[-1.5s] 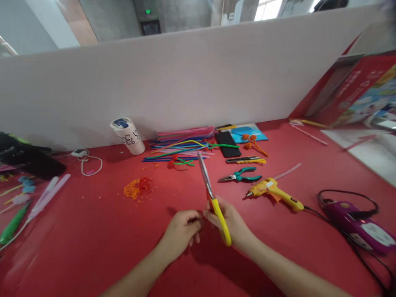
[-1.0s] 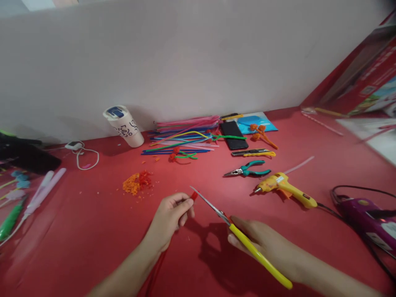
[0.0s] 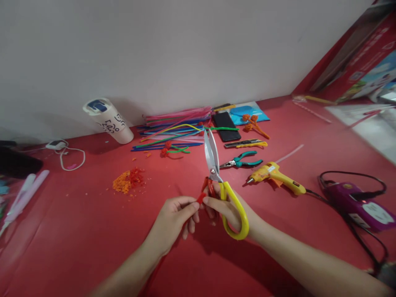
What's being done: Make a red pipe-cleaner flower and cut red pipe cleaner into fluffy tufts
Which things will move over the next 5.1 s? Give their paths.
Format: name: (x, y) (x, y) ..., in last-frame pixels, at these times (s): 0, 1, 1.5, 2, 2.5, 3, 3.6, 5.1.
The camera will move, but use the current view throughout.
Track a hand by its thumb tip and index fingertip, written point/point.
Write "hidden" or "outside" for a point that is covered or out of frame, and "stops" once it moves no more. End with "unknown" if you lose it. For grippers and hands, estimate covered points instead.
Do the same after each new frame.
yellow-handled scissors: (220, 184) (224, 217) (222, 210) (220, 201) (217, 186) (217, 194) (222, 187) hidden
red pipe cleaner: (200, 200) (193, 188) (192, 185) (172, 223) (199, 197) (204, 204) (198, 194) (167, 229)
left hand: (200, 203)/(201, 214) (192, 192)/(195, 202) (193, 189)/(193, 200) (194, 187)/(195, 191) (199, 194)/(199, 203) (206, 206)/(206, 219) (197, 196)/(199, 206) (195, 188)/(195, 195)
right hand: (202, 198)/(208, 203) (216, 226)/(229, 234) (214, 220)/(230, 231) (210, 204)/(231, 220) (208, 198)/(219, 206) (209, 206)/(214, 208) (213, 200)/(227, 204) unknown

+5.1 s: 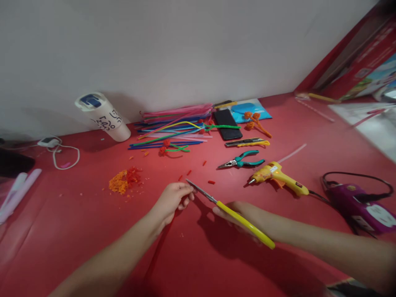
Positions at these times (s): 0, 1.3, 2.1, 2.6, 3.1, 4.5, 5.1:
yellow-handled scissors: hidden (215, 192) (226, 212) hidden hidden (229, 212) (225, 210)
red pipe cleaner: (165, 233) (203, 205) (192, 184) (164, 234) (195, 195) (188, 186) (191, 184)
left hand: (195, 190)/(195, 196) (204, 207)/(202, 222) (190, 188)/(194, 196) (192, 190)/(194, 196) (196, 193)/(198, 199) (190, 191)/(192, 199) (190, 189)/(192, 200)

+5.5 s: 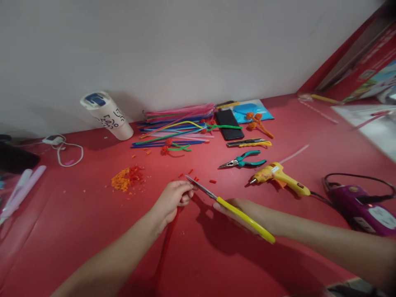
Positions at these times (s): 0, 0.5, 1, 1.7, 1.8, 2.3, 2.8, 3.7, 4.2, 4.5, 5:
yellow-handled scissors: (223, 203) (221, 189) (216, 198) (229, 212) (227, 211) (226, 209) (222, 207) (223, 207) (214, 204) (217, 196) (225, 193)
red pipe cleaner: (171, 227) (201, 195) (209, 207) (190, 184) (192, 183) (193, 182) (169, 231) (193, 195) (207, 213) (208, 208) (198, 193)
left hand: (195, 187)/(196, 191) (203, 196)/(204, 206) (213, 213)/(210, 223) (190, 187)/(190, 199) (190, 187)/(191, 199) (191, 186)/(193, 197) (193, 189)/(194, 194) (195, 195)/(197, 200) (212, 218)/(211, 226) (211, 215)/(209, 226) (199, 196)/(200, 205)
right hand: (213, 212)/(233, 225) (212, 201)/(222, 206) (216, 214)/(220, 213) (222, 224)/(234, 228) (219, 221)/(233, 229) (218, 218)/(231, 227) (212, 219)/(231, 228) (215, 214)/(232, 222) (210, 214)/(216, 217) (214, 207)/(216, 210) (218, 204)/(229, 210)

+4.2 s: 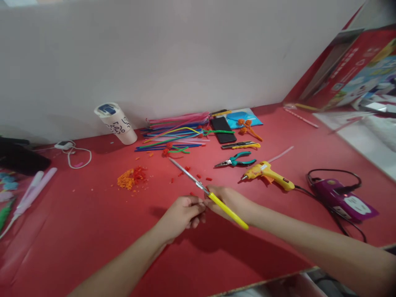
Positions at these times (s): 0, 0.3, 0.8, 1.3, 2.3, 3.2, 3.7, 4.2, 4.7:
yellow-handled scissors: (210, 195) (212, 188) (219, 185) (220, 201) hidden (207, 183) (203, 190) (206, 189) (226, 199)
red pipe cleaner: (204, 202) (204, 198) (195, 185) (190, 177) (167, 223) (201, 195) (201, 194) (201, 193) (189, 177)
left hand: (207, 205)/(207, 213) (206, 202)/(205, 212) (196, 188)/(197, 196) (189, 180)/(192, 188) (191, 185)/(190, 190) (202, 199)/(203, 207) (201, 199)/(203, 205) (203, 197)/(203, 204) (190, 181)/(192, 187)
right hand: (206, 203)/(211, 205) (210, 198)/(212, 200) (212, 194)/(222, 200) (213, 206)/(224, 215) unknown

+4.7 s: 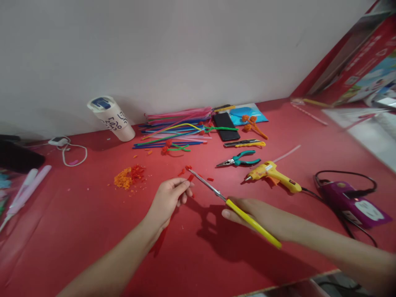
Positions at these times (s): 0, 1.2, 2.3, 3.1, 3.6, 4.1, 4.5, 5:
yellow-handled scissors: (229, 203) (219, 197) (214, 182) (210, 188) (226, 204) (222, 203) (219, 200) (214, 188)
red pipe cleaner: (190, 179) (168, 223) (204, 195) (204, 195) (193, 180) (191, 178) (172, 223) (206, 201)
left hand: (191, 184)/(193, 190) (191, 182)/(191, 187) (206, 198)/(208, 210) (203, 198)/(204, 205) (193, 182)/(194, 193) (192, 181)/(192, 193) (192, 183)/(193, 187) (207, 204)/(205, 217)
right hand: (223, 213)/(234, 219) (211, 206)/(228, 214) (204, 194)/(212, 205) (209, 193)/(214, 195) (218, 212)/(234, 222) (215, 210)/(230, 219) (210, 203)/(229, 215) (207, 199)/(216, 207)

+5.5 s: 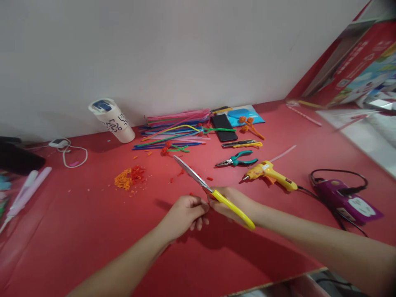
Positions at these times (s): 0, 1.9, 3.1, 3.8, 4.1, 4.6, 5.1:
yellow-handled scissors: (213, 192) (218, 192) (218, 185) (221, 203) (220, 201) (216, 196) (211, 186)
red pipe cleaner: (208, 205) (167, 224) (199, 192) (189, 180) (189, 179) (170, 218) (203, 196)
left hand: (209, 206)/(207, 217) (191, 183)/(193, 187) (198, 195)/(200, 202) (190, 182)/(191, 193) (190, 182)/(191, 190) (190, 183)/(190, 187) (206, 197)/(206, 207)
right hand: (216, 206)/(219, 207) (209, 193)/(225, 203) (213, 198)/(225, 204) (215, 214)/(229, 221) (214, 209)/(227, 219) (208, 199)/(228, 210) (203, 198)/(214, 202)

